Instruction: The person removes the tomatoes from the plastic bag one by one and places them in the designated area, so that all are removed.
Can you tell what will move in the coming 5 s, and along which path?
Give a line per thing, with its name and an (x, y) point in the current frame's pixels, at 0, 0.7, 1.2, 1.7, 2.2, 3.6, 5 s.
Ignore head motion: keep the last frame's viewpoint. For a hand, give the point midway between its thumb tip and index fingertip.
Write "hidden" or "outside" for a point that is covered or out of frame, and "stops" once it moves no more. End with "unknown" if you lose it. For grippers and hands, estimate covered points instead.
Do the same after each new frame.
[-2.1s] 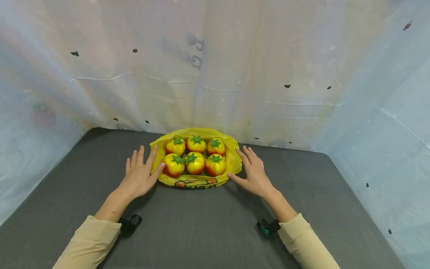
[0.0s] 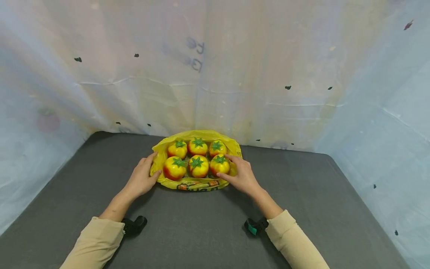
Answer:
yellow-red tomato: (219, 165) (232, 155) (241, 151) (250, 149) (254, 152) stops
right hand: (218, 165) (231, 155) (241, 151) (250, 149) (253, 152) (255, 151) (222, 144)

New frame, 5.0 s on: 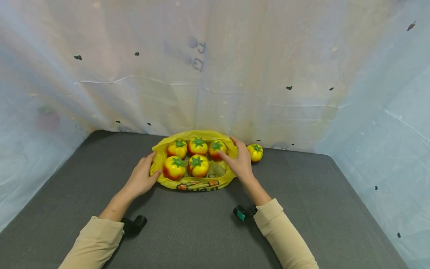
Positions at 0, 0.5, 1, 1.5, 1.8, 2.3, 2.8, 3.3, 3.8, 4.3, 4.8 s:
yellow-red tomato: (217, 150) (218, 150) (218, 149) (218, 150) (220, 149) (228, 148) (239, 148) (252, 150) (265, 153) (274, 157) (276, 159)
right hand: (222, 145) (215, 146) (215, 148) (216, 149) (218, 148) (225, 148) (238, 148) (251, 151) (263, 154) (272, 157) (275, 160)

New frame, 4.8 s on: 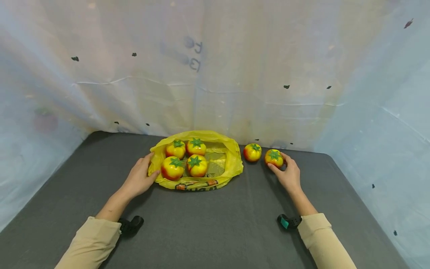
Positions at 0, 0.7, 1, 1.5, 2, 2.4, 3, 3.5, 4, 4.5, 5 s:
yellow-red tomato: (197, 166) (197, 166) (197, 166) (197, 166) (197, 166) (197, 166) (197, 166) (197, 166) (197, 166) (198, 165) (206, 159)
right hand: (274, 159) (276, 153) (278, 151) (264, 144) (244, 145) (228, 146) (209, 154) (199, 161) (195, 165) (196, 164) (205, 160)

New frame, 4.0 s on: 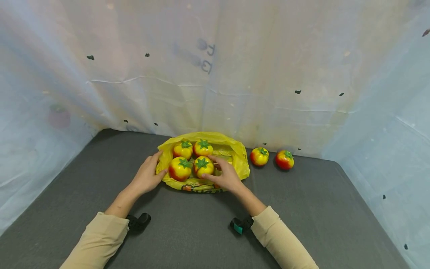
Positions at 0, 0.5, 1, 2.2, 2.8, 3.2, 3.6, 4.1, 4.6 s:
yellow-red tomato: (204, 167) (205, 166) (214, 161) (257, 158) (271, 161) (279, 160) (287, 160) (297, 161) (306, 164)
right hand: (202, 166) (203, 166) (212, 162) (259, 158) (272, 160) (281, 160) (288, 160) (300, 160) (309, 162)

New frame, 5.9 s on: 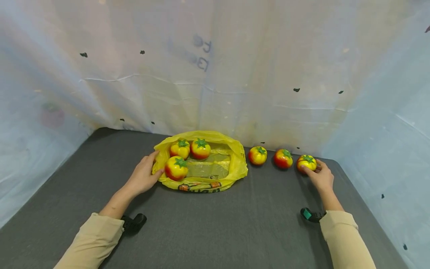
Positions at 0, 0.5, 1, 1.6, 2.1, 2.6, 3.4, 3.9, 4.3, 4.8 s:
right hand: (310, 163) (311, 161) (310, 161) (298, 157) (288, 155) (273, 154) (250, 150) (235, 147) (223, 147) (212, 147)

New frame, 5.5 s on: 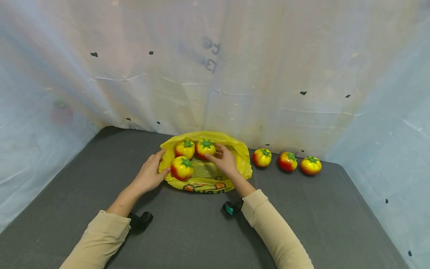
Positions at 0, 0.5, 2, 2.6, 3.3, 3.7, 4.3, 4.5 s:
yellow-red tomato: (206, 149) (205, 149) (217, 157) (232, 157) (243, 162) (252, 166) (259, 170) (261, 171)
right hand: (208, 149) (205, 149) (218, 158) (232, 159) (244, 164) (253, 167) (260, 172) (262, 173)

